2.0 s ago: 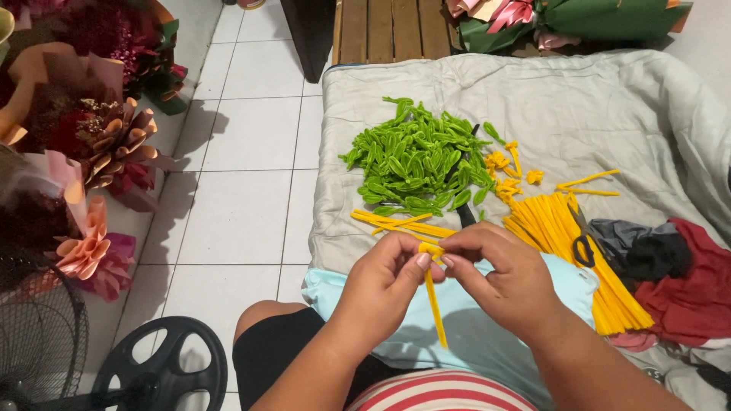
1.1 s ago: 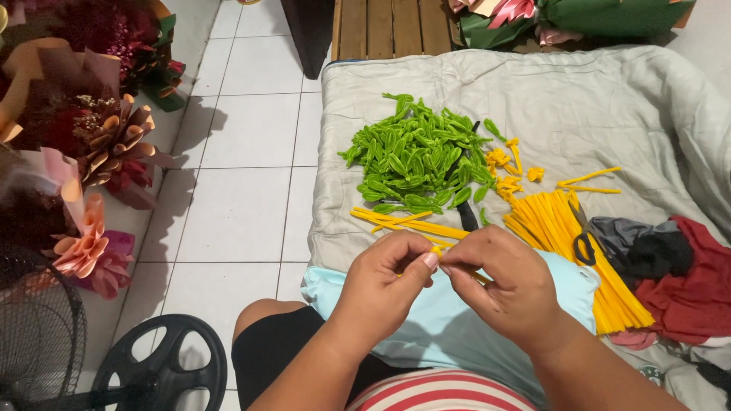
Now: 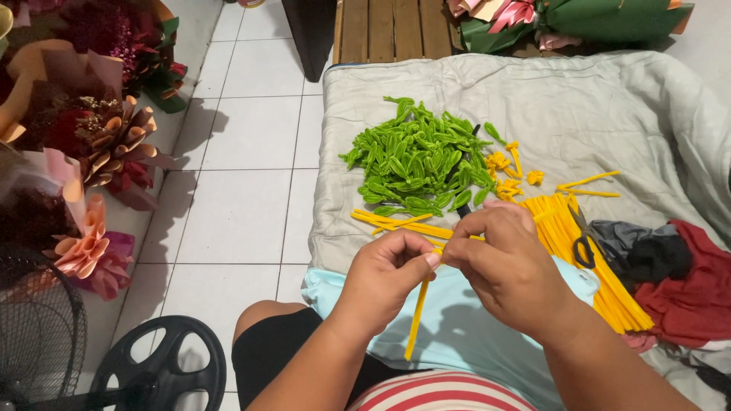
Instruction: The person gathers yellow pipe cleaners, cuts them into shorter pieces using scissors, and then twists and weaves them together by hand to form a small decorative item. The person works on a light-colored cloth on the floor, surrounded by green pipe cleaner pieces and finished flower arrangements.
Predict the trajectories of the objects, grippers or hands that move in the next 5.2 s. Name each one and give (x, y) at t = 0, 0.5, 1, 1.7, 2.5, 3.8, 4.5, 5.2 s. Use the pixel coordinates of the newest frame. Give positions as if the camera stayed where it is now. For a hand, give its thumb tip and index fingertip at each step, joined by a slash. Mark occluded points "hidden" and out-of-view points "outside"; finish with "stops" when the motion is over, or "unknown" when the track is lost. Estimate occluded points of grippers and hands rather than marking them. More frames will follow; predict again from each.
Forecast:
long yellow pipe cleaner with twisted pieces: (437, 251) (439, 249) (446, 247) (450, 247) (456, 254) (461, 261) (468, 251) (408, 264)
left hand: (436, 257)/(432, 258) (440, 255)/(435, 256) (449, 269)/(430, 248) (436, 261)/(441, 257) (441, 265)/(448, 263) (447, 269)/(454, 263) (419, 279)/(421, 257) (397, 279)/(391, 248)
right hand: (453, 256)/(444, 258) (453, 256)/(448, 251) (456, 255)/(460, 248) (464, 252)/(463, 253) (467, 261)/(465, 259) (471, 270)/(467, 267) (482, 256)/(477, 252) (416, 266)/(414, 265)

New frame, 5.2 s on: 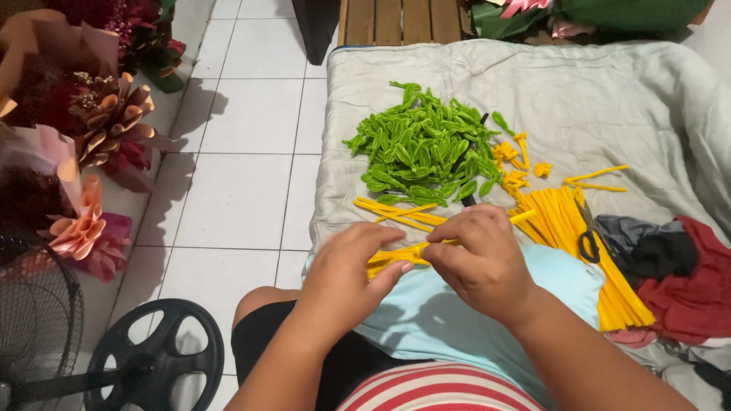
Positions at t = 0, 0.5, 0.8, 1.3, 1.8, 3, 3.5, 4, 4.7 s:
long yellow pipe cleaner with twisted pieces: (420, 251) (383, 205) (360, 185) (365, 189) (372, 191) (434, 234) (437, 233) (438, 231) (432, 229)
short yellow pipe cleaner: hidden hidden hidden hidden (390, 228) (431, 235) (434, 233) (433, 227) (429, 220)
left hand: (409, 267)/(403, 235) (356, 235)/(358, 222) (337, 220)/(338, 214) (341, 221)/(341, 212) (342, 220)/(343, 209) (429, 247)/(425, 243) (424, 241)/(424, 235) (428, 240)/(428, 237) (427, 235)/(425, 233)
right hand: (429, 254)/(427, 253) (450, 200)/(465, 188) (420, 230)/(411, 213) (396, 236)/(393, 241) (409, 240)/(406, 236) (432, 227)/(418, 215) (432, 224)/(422, 215) (447, 230)/(441, 214) (446, 224)/(438, 225)

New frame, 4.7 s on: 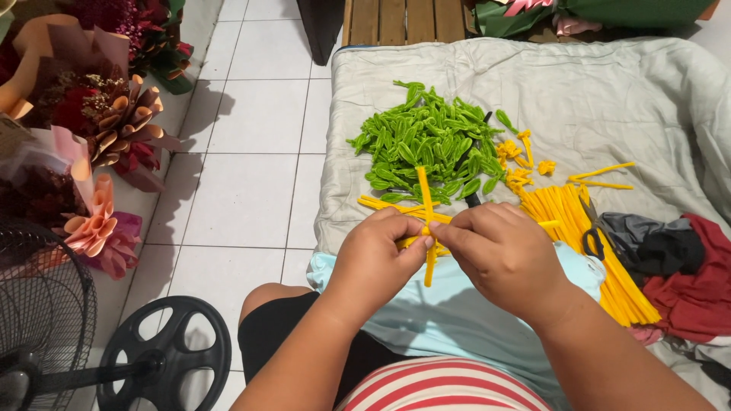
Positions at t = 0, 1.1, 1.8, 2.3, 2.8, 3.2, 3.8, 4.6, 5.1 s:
long yellow pipe cleaner with twisted pieces: (433, 235) (437, 241) (449, 237) (448, 238) (444, 235) (446, 237) (456, 228) (456, 226) (443, 237)
short yellow pipe cleaner: (429, 226) (440, 254) (449, 233) (445, 230) (442, 239) (442, 238) (440, 237) (443, 234) hidden
left hand: (428, 241)/(426, 239) (429, 251)/(430, 250) (438, 247)/(436, 242) (440, 248)/(437, 243) (436, 245)/(430, 241) (439, 247)/(437, 242) (427, 238)/(428, 240) (432, 238)/(440, 230) (425, 239)/(432, 234)
right hand: (446, 231)/(438, 232) (446, 250)/(444, 247) (458, 243)/(455, 238) (462, 237)/(450, 238) (453, 247)/(449, 229) (449, 247)/(449, 244) (467, 265)/(477, 251) (459, 237)/(453, 235) (452, 238)/(461, 219)

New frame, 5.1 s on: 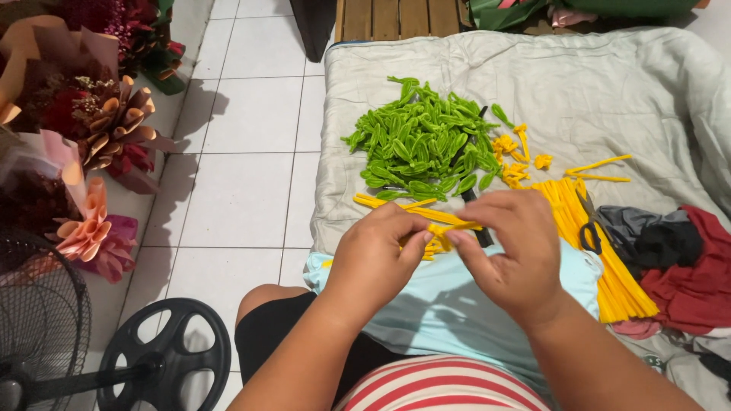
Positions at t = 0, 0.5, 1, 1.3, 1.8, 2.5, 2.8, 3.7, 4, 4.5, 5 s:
long yellow pipe cleaner with twisted pieces: (440, 231) (430, 193) (406, 207) (406, 208) (405, 206) (394, 219) (395, 222) (398, 214) (397, 217) stops
short yellow pipe cleaner: hidden hidden hidden (372, 249) (381, 245) (391, 216) (400, 222) (408, 218) (409, 215) stops
left hand: (422, 234)/(429, 229) (358, 243)/(361, 231) (379, 258)/(379, 260) (380, 268)/(380, 264) (381, 267)/(378, 261) (392, 231)/(394, 232) (401, 236)/(400, 236) (408, 224)/(401, 214) (412, 223)/(406, 209) stops
right hand: (449, 231)/(458, 212) (446, 190)/(441, 177) (411, 207)/(408, 200) (411, 209)/(406, 202) (414, 206)/(410, 193) (405, 224)/(405, 210) (404, 224)/(398, 216) (420, 215)/(418, 205) (418, 217)/(416, 206) (422, 221)/(412, 211) (425, 217)/(414, 210)

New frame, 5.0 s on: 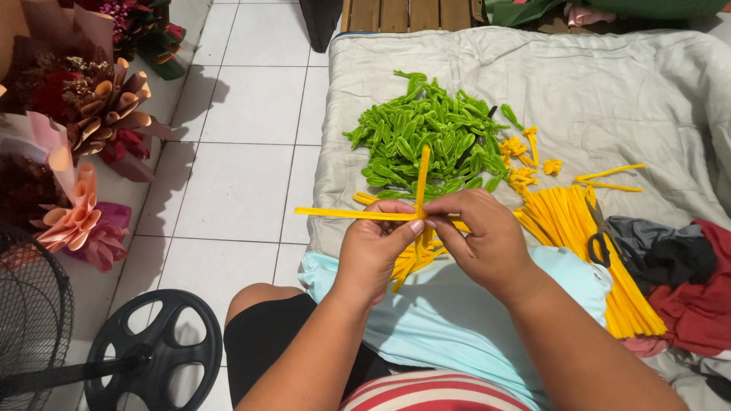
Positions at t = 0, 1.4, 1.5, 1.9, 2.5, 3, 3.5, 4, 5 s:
long yellow pipe cleaner with twisted pieces: (407, 217) (418, 218) (418, 218) (420, 219) (419, 221) (419, 224) (421, 226) (424, 229) (431, 223)
short yellow pipe cleaner: (420, 211) (430, 214) (431, 214) (434, 214) (435, 216) (433, 217) (436, 217) (438, 212) (448, 228)
left hand: (423, 222)/(416, 208) (426, 225)/(421, 215) (427, 225)/(422, 214) (430, 228)/(426, 214) (427, 228)/(425, 218) (429, 231)/(422, 223) (437, 235)/(430, 224) (430, 232)/(428, 222) (436, 229)/(438, 218)
right hand: (433, 215)/(422, 207) (441, 221)/(439, 206) (442, 220)/(439, 206) (443, 221)/(443, 208) (441, 221)/(441, 211) (448, 223)/(446, 219) (451, 230)/(446, 225) (446, 224)/(439, 223) (456, 223)/(448, 222)

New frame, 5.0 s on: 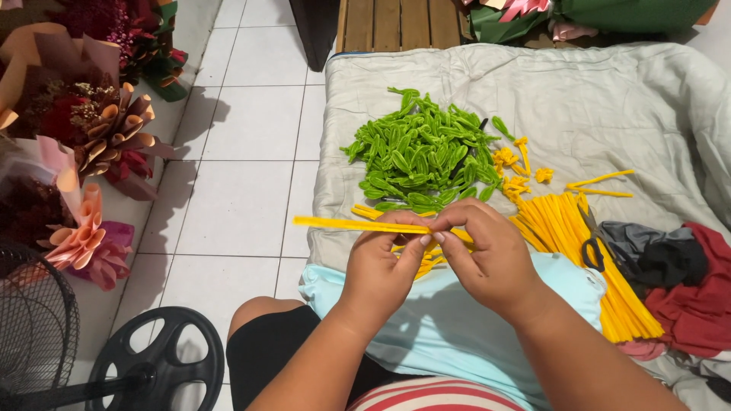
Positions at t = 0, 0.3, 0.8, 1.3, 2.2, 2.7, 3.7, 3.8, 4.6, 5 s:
long yellow pipe cleaner with twisted pieces: (419, 229) (420, 228) (421, 233) (430, 237) (431, 244) (429, 253) (432, 247) (434, 240) (434, 254) (435, 249)
short yellow pipe cleaner: (435, 234) (434, 249) (436, 258) (443, 264) (433, 273) (449, 280) (447, 266) (445, 260) (455, 281) (448, 281)
left hand: (424, 235)/(426, 225) (423, 238)/(424, 226) (424, 240)/(428, 229) (437, 245)/(440, 234) (445, 253)/(445, 239) (442, 263)/(438, 247) (448, 257)/(444, 240) (436, 257)/(440, 248) (434, 275)/(451, 267) (447, 274)/(421, 269)
right hand: (442, 229)/(434, 228) (441, 228)/(433, 227) (439, 233)/(433, 234) (447, 243)/(440, 240) (449, 247)/(440, 248) (450, 251)/(442, 256) (450, 249)/(443, 245) (453, 245)/(449, 242) (455, 259)/(449, 257) (450, 256)/(449, 254)

